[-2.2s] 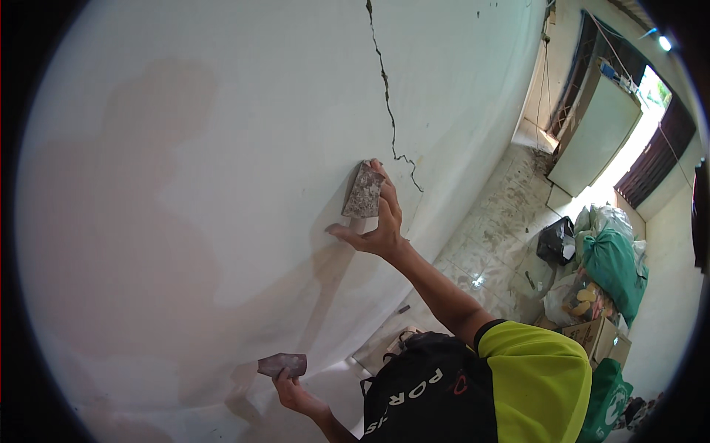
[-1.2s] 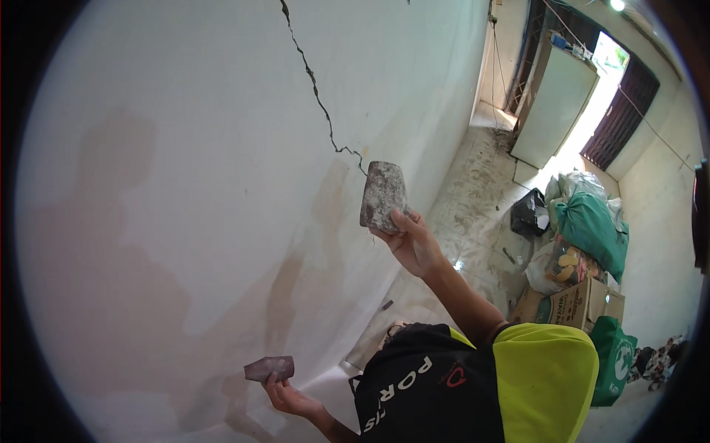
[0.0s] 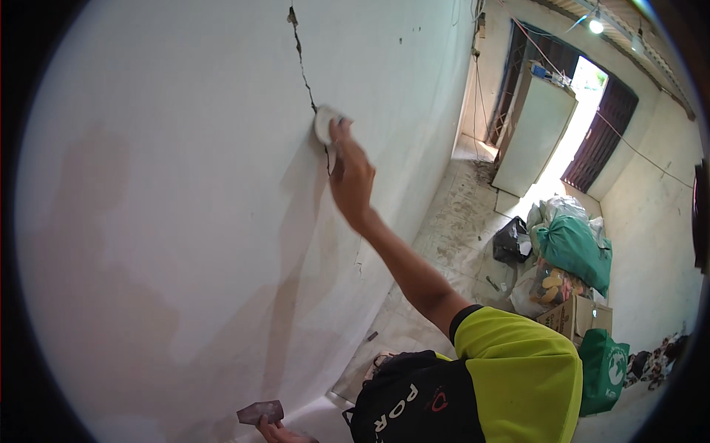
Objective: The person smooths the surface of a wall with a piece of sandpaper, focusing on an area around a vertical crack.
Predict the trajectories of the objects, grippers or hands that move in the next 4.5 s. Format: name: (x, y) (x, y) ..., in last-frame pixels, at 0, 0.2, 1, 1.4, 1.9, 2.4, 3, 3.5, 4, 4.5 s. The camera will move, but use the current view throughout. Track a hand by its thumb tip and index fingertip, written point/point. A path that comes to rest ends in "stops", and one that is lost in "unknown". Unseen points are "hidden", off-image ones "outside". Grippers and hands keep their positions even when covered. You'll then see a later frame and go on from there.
large dusty sandpaper sheet with beige backing: (328, 126) (281, 282) (306, 69) (403, 20) (345, 39) (294, 104) (366, 74) (323, 29) (335, 104) (140, 125)
small dark brown sandpaper piece: (261, 413) (260, 411) (263, 413) (261, 404) (261, 392) (253, 397) (265, 392) (261, 403) (264, 405) (267, 399)
left hand: (270, 425)/(265, 413) (269, 423)/(264, 411) (272, 425)/(273, 413) (271, 419)/(270, 406) (269, 405)/(266, 393) (262, 411)/(259, 397) (272, 407)/(271, 394) (267, 422)/(264, 407) (270, 423)/(269, 409) (273, 412)/(271, 400)
right hand: (342, 159)/(336, 121) (297, 279)/(270, 275) (320, 108)/(316, 64) (393, 30)/(390, 29) (341, 58)/(328, 56) (324, 130)/(305, 92) (361, 91)/(358, 75) (326, 75)/(316, 33) (346, 130)/(339, 111) (199, 49)/(152, 50)

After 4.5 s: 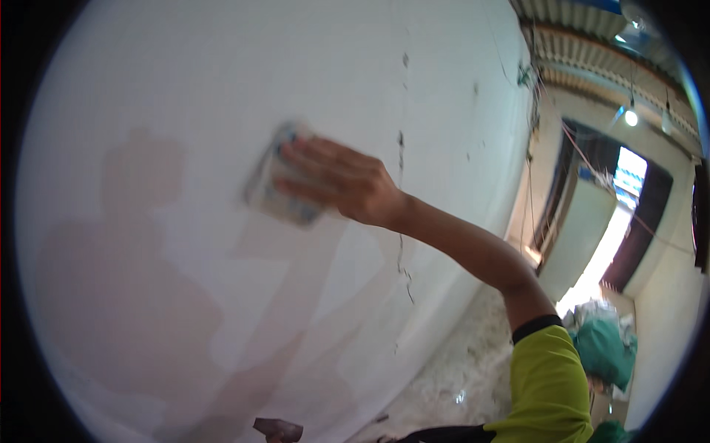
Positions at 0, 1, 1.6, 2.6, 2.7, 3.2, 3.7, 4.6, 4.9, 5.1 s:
large dusty sandpaper sheet with beige backing: (287, 177) (87, 98) (81, 125) hidden hidden hidden (198, 159) (381, 173) (417, 222) (412, 227)
small dark brown sandpaper piece: (278, 429) hidden hidden outside outside outside (302, 428) (296, 431) (305, 420) (300, 422)
left hand: (280, 441)/(282, 431) (288, 430)/(283, 427) outside outside outside outside (316, 441)/(315, 437) (304, 439)/(304, 430) (319, 424)/(311, 421) (316, 428)/(306, 425)
right hand: (343, 139)/(313, 127) (160, 38)/(105, 53) (132, 55)/(85, 79) unknown

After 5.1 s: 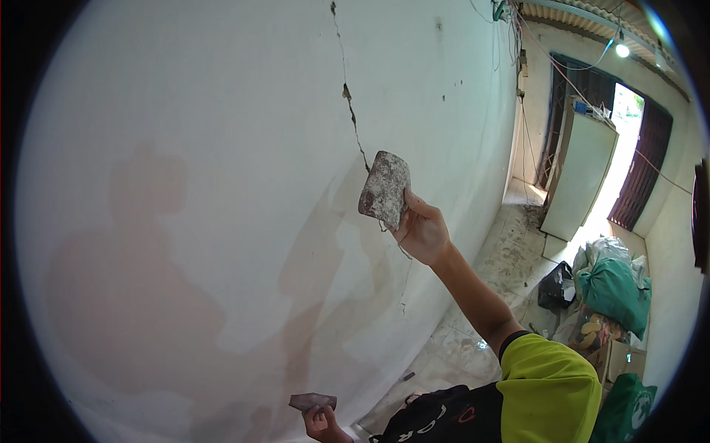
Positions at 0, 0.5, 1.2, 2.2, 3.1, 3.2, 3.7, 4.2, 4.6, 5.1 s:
large dusty sandpaper sheet with beige backing: (384, 190) (371, 200) (380, 197) (367, 193) (386, 171) (381, 168) (303, 207) (298, 246) (334, 245) (430, 194)
small dark brown sandpaper piece: (313, 402) (301, 414) (296, 417) (293, 437) (303, 431) (302, 431) (298, 426) (300, 418) (297, 420) (304, 411)
left hand: (328, 406)/(319, 404) (315, 417)/(309, 416) (310, 424)/(301, 421) (305, 439)/(302, 439) (310, 437)/(309, 432) (310, 437)/(308, 431) (302, 437)/(304, 428) (305, 430)/(305, 421) (301, 432)/(300, 425) (307, 425)/(308, 417)
right hand: (411, 189)/(390, 184) (398, 197)/(377, 192) (393, 210)/(380, 204) (369, 199)/(365, 180) (393, 184)/(392, 168) (382, 188)/(385, 169) (331, 204)/(307, 193) (332, 235)/(309, 219) (365, 267)/(344, 238) (416, 219)/(417, 211)

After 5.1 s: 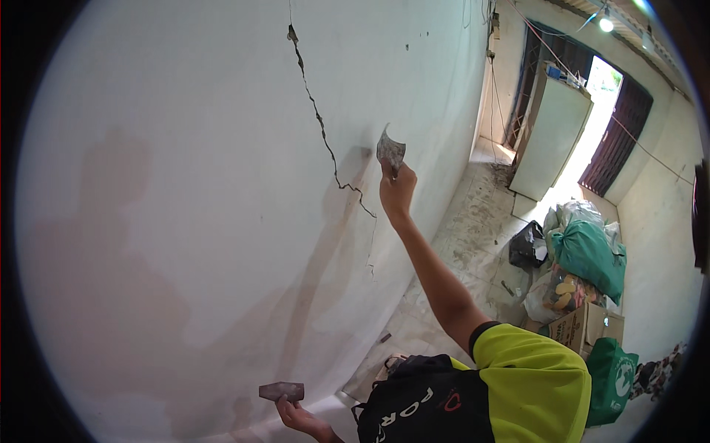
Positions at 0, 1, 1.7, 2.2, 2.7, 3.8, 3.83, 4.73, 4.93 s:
large dusty sandpaper sheet with beige backing: (389, 150) (294, 188) (166, 363) hidden hidden hidden hidden (224, 7) (226, 313)
small dark brown sandpaper piece: (282, 391) (307, 369) (290, 410) (284, 424) outside hidden hidden (236, 372) (242, 377)
left hand: (287, 405)/(287, 397) (314, 380)/(314, 374) (295, 415)/(298, 413) (293, 426)/(293, 422) outside outside outside (254, 371)/(211, 382) (258, 369)/(220, 379)
right hand: (375, 177)/(376, 169) (295, 231)/(273, 210) (153, 330)/(141, 346) unknown

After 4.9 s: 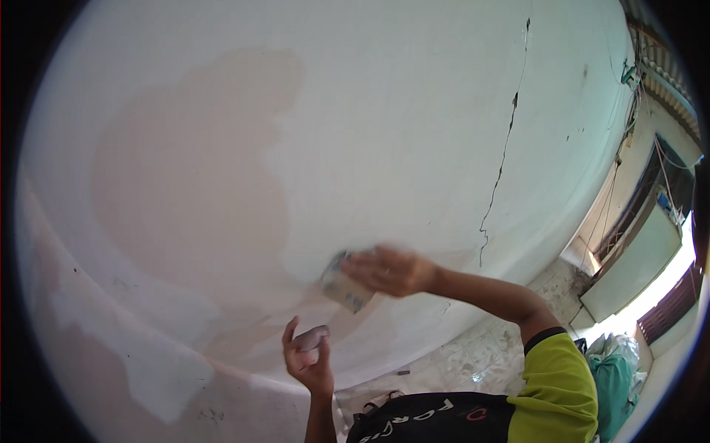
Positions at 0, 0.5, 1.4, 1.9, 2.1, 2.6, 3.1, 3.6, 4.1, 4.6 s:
large dusty sandpaper sheet with beige backing: (347, 281) (353, 262) (356, 351) (340, 356) (223, 351) (81, 186) hidden (106, 181) (283, 299) (273, 332)
small dark brown sandpaper piece: (311, 338) (310, 366) (362, 324) (357, 341) (355, 347) (369, 349) (366, 342) (365, 353) (363, 358) (370, 356)
left hand: (327, 338)/(291, 329) (315, 368)/(303, 362) (357, 360)/(354, 343) (335, 365)/(322, 344) (239, 361)/(218, 350) (99, 204)/(84, 175) (42, 168)/(41, 152) (126, 212)/(113, 183) (286, 310)/(290, 300) (280, 335)/(279, 324)
right hand: (372, 269)/(347, 270) (391, 270)/(372, 248) (363, 335)/(346, 337) (364, 364)/(365, 369) (367, 355)/(368, 358) (380, 355)/(379, 356) (374, 349)/(371, 347) (374, 358)/(372, 356) (372, 364)/(369, 363) (379, 360)/(376, 357)

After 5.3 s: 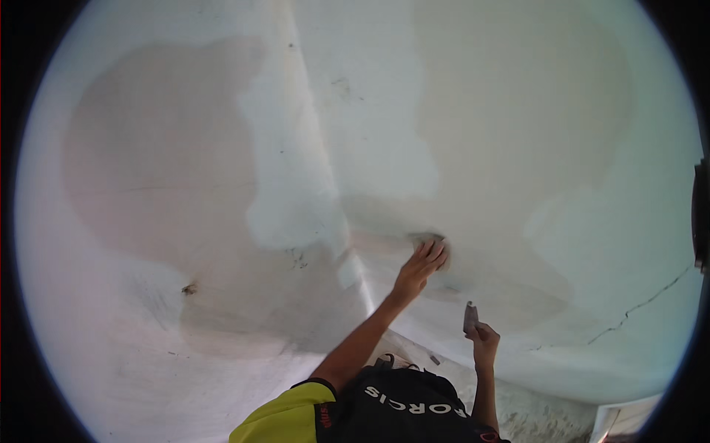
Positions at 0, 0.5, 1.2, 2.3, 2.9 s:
large dusty sandpaper sheet with beige backing: (430, 250) (456, 214) (477, 240) (447, 341) hidden
small dark brown sandpaper piece: (470, 318) (466, 325) (469, 325) (463, 314) (449, 297)
left hand: (425, 258)/(438, 245) (462, 227)/(471, 215) (482, 258)/(493, 246) (447, 315)/(456, 320) (445, 311)/(438, 305)
right hand: (473, 327)/(473, 324) (466, 336)/(466, 333) (468, 334)/(469, 332) (462, 334)/(471, 318) (535, 349)/(541, 325)

